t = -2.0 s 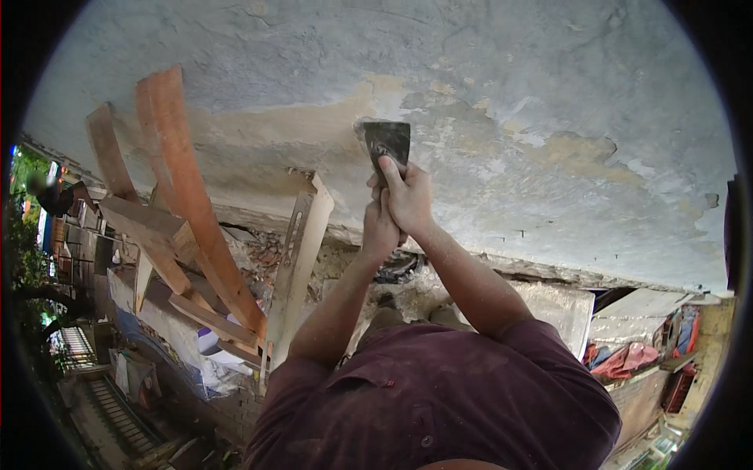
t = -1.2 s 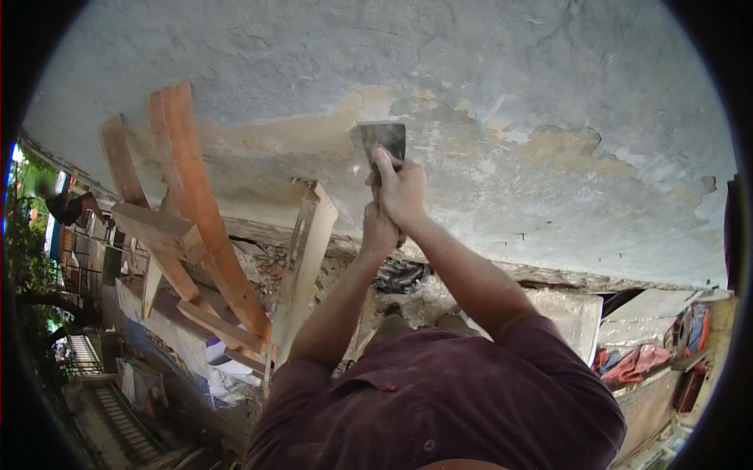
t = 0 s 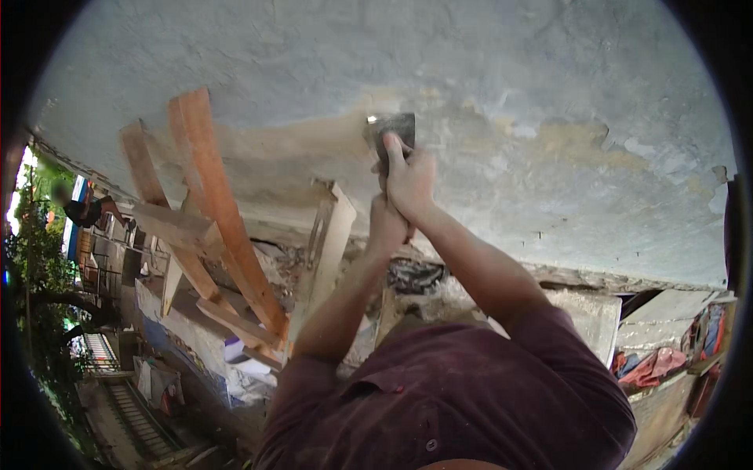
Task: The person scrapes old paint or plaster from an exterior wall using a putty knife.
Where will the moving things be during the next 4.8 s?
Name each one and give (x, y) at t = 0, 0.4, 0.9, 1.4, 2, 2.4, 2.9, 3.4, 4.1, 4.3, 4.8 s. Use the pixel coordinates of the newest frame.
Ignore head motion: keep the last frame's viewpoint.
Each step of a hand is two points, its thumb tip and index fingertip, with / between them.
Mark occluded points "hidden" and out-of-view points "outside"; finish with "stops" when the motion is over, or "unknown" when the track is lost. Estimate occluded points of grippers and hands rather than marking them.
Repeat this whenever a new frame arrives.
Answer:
metal putty knife with dark red handle: (394, 133) (383, 154) (388, 168) (385, 157) (380, 147) (385, 137) (385, 163) (379, 177) (358, 153) (370, 166) (386, 161)
left hand: (405, 186)/(414, 204) (408, 216)/(412, 224) (407, 207)/(408, 202) (412, 214)/(410, 202) (408, 210)/(411, 220) (395, 184)/(406, 206) (397, 204)/(398, 213) (401, 218)/(403, 219) (387, 201)/(394, 210) (388, 203)/(393, 214) (398, 203)/(404, 216)
right hand: (389, 139)/(380, 154) (381, 158)/(379, 178) (385, 167)/(384, 181) (381, 168)/(383, 179) (375, 154)/(378, 157) (384, 141)/(383, 162) (376, 154)/(373, 172) (368, 178)/(372, 192) (351, 158)/(362, 169) (356, 162)/(363, 174) (378, 157)/(375, 175)

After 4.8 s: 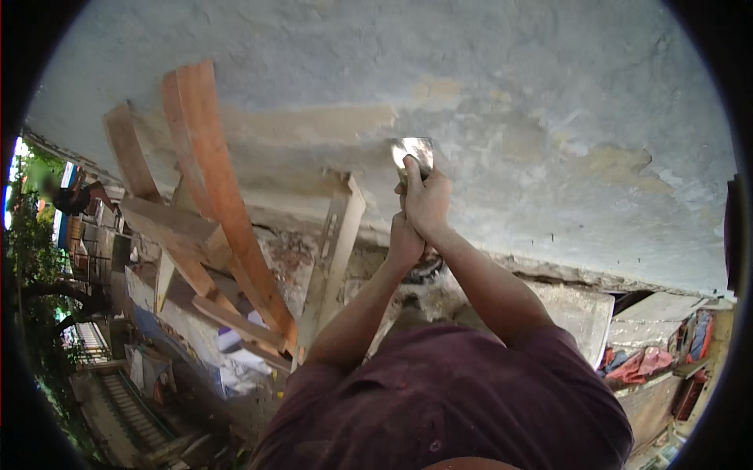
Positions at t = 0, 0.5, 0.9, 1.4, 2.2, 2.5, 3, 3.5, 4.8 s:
metal putty knife with dark red handle: (413, 155) (419, 158) (407, 136) (391, 129) (376, 134) (387, 134) (357, 108) (380, 149) (412, 213)
left hand: (423, 202)/(428, 215) (422, 200)/(429, 218) (422, 198)/(431, 212) (410, 196)/(417, 204) (401, 199)/(413, 210) (410, 198)/(416, 221) (397, 188)/(406, 200) (401, 197)/(410, 210) (408, 246)/(421, 263)
right hand: (407, 151)/(401, 170) (412, 152)/(401, 179) (397, 147)/(399, 155) (384, 135)/(384, 154) (366, 151)/(372, 168) (381, 143)/(382, 162) (341, 122)/(356, 126) (377, 158)/(381, 167) (412, 217)/(411, 222)

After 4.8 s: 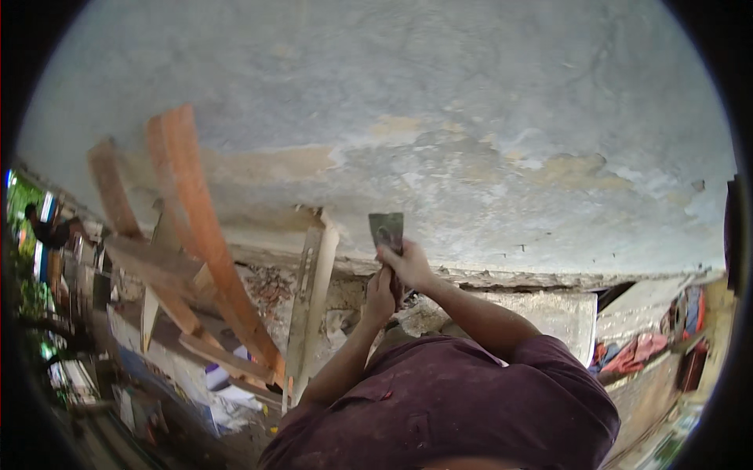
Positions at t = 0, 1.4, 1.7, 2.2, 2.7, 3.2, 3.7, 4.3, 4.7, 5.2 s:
metal putty knife with dark red handle: (387, 237) (516, 338) (510, 313) (507, 300) (486, 280) (414, 255) (400, 265) (443, 260) (476, 252) (450, 255)
left hand: (386, 268)/(399, 284) (446, 217)/(438, 211) (444, 218)/(434, 211) (421, 300)/(410, 294) (434, 300)/(430, 298) (413, 259)/(424, 259) (391, 252)/(393, 247) (440, 260)/(445, 261) (481, 265)/(485, 266) (454, 274)/(459, 276)
right hand: (387, 241)/(386, 246) (513, 346)/(512, 347) (501, 315)/(502, 318) (508, 314)/(509, 311) (487, 291)/(485, 295) (427, 289)/(425, 292) (414, 299)/(419, 293) (449, 291)/(447, 285) (479, 285)/(476, 269) (484, 266)/(480, 258)

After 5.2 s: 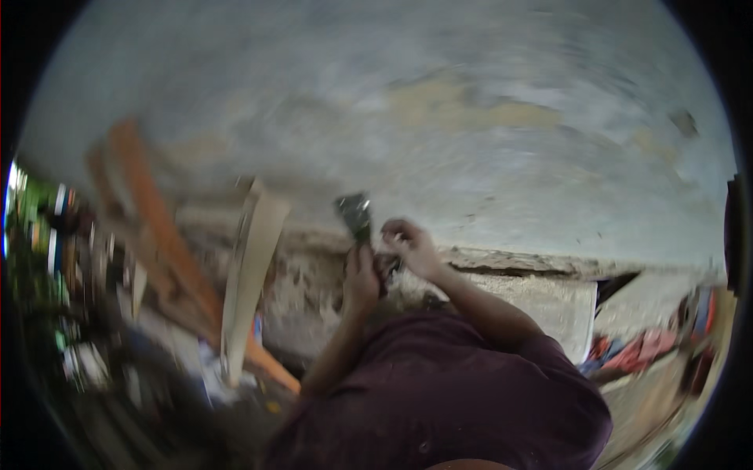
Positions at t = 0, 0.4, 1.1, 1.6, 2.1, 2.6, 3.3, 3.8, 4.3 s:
metal putty knife with dark red handle: (359, 228) (319, 233) (336, 183) (345, 150) (279, 136) (268, 122) (268, 129) (264, 121) (264, 118)
left hand: (363, 248)/(371, 250) (326, 257)/(335, 250) (335, 231)/(348, 234) (342, 202)/(357, 202) (291, 183)/(319, 194) (278, 176)/(309, 197) (274, 183)/(295, 215) (268, 177)/(293, 195) (268, 174)/(293, 194)
right hand: (387, 237)/(386, 230) (315, 237)/(313, 238) (327, 183)/(326, 184) (332, 148)/(325, 161) (264, 143)/(270, 152) (252, 131)/(262, 143) (256, 134)/(259, 156) (251, 137)/(254, 161) (247, 123)/(249, 151)

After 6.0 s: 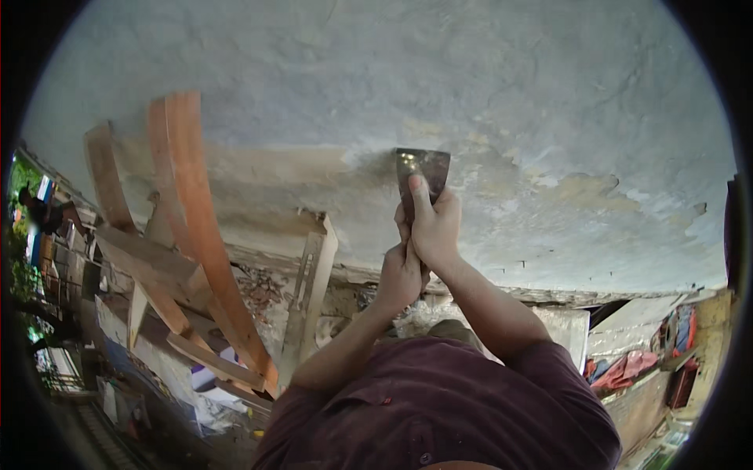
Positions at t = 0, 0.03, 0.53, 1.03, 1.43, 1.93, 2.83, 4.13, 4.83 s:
metal putty knife with dark red handle: (421, 175) (419, 175) (383, 220) (380, 224) (354, 199) (354, 201) (335, 191) (365, 188) (362, 181)
left hand: (406, 229)/(422, 257) (405, 228)/(421, 257) (384, 251)/(405, 257) (375, 243)/(349, 225) (410, 240)/(360, 204) (387, 243)/(349, 197) (388, 239)/(339, 200) (405, 251)/(373, 195) (422, 242)/(386, 195)
right hand: (409, 175)/(400, 206) (408, 178)/(401, 209) (382, 236)/(378, 241) (392, 257)/(390, 254) (380, 267)/(385, 248) (365, 272)/(368, 254) (365, 261)/(366, 239) (388, 265)/(396, 248) (388, 240)/(396, 239)

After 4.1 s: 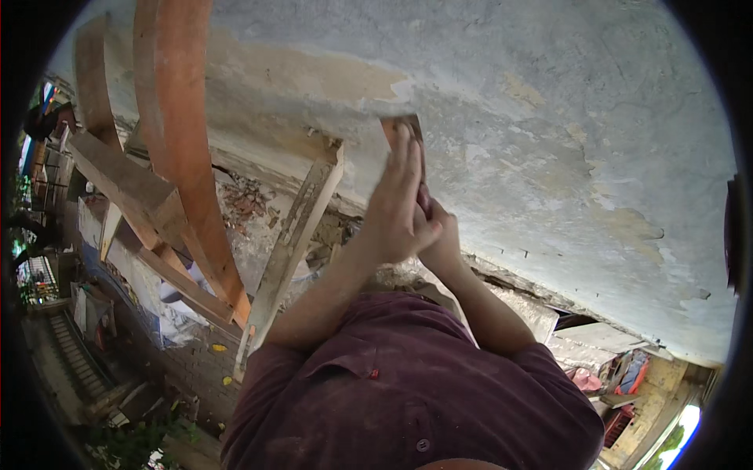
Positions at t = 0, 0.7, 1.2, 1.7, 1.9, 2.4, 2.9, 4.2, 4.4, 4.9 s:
metal putty knife with dark red handle: (402, 129) (403, 121) (431, 165) (433, 141) (438, 121) (431, 114) (440, 153) (417, 94) (415, 94) (464, 170)
left hand: (427, 212)/(417, 141) (450, 209)/(430, 145) (416, 190)/(440, 194) (427, 194)/(458, 219) (444, 189)/(482, 217) (457, 194)/(480, 202) (436, 176)/(478, 202) (502, 203)/(552, 129) (514, 194)/(563, 124) (457, 230)/(515, 99)
right hand: (401, 220)/(414, 203) (412, 194)/(418, 194) (424, 213)/(425, 213) (429, 149)/(424, 163) (438, 132)/(436, 152) (430, 125)/(436, 141) (469, 241)/(491, 207) (498, 220)/(519, 188) (506, 215)/(527, 183) (483, 220)/(507, 187)

